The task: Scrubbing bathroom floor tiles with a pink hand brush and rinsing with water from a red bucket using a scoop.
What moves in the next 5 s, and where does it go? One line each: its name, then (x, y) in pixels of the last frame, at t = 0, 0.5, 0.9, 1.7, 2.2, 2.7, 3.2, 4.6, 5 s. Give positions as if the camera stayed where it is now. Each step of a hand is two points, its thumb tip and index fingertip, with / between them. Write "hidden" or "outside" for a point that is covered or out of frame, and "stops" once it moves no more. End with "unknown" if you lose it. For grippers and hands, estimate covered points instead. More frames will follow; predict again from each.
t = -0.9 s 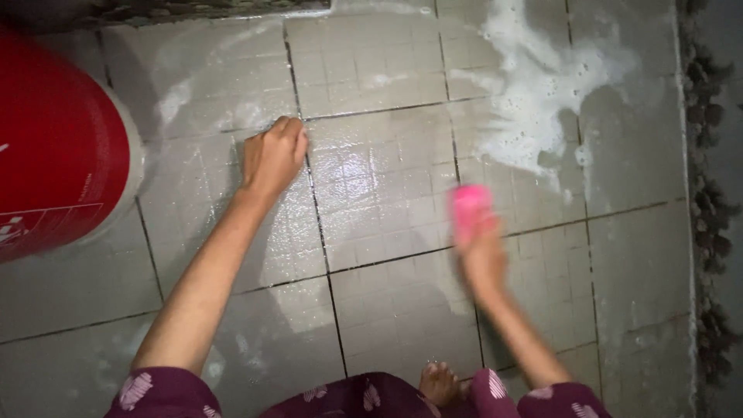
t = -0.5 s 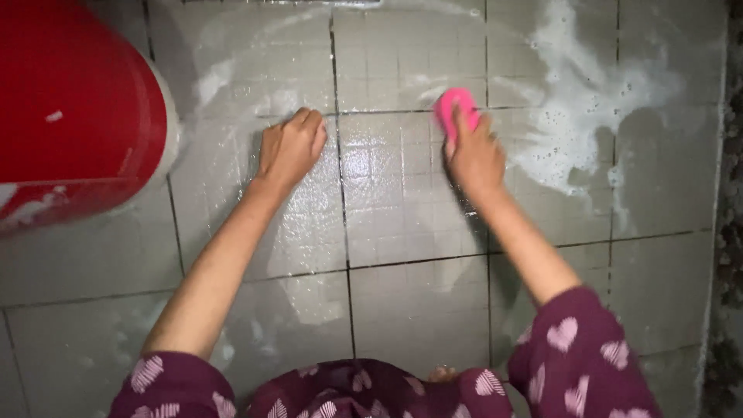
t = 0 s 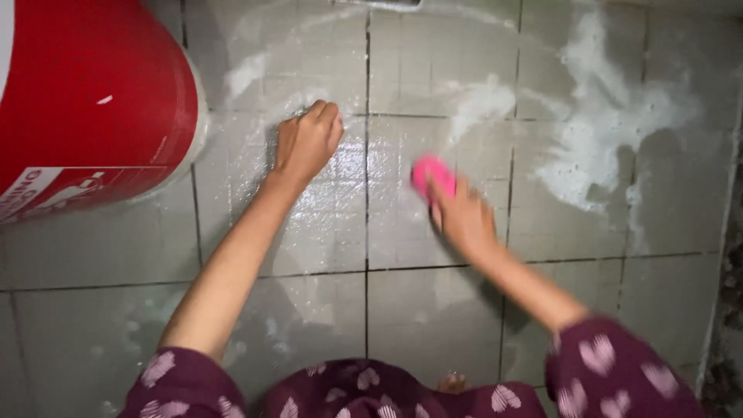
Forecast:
pink hand brush: (435, 182) (414, 231) (410, 92) (357, 170) (318, 163) (492, 96) (446, 168) (464, 188) (444, 147)
left hand: (336, 118)/(331, 126) (335, 125)/(329, 133) (329, 121)/(323, 130) (299, 127)/(292, 137) (292, 124)/(287, 133) (281, 129)/(276, 144) (350, 114)/(341, 131) (381, 118)/(371, 129) (357, 106)/(350, 114)
right hand: (436, 204)/(428, 176) (415, 254)/(406, 228) (407, 123)/(403, 80) (370, 198)/(349, 169) (329, 194)/(308, 164) (472, 118)/(499, 82) (437, 187)/(449, 180) (462, 208)/(456, 183) (441, 175)/(439, 145)

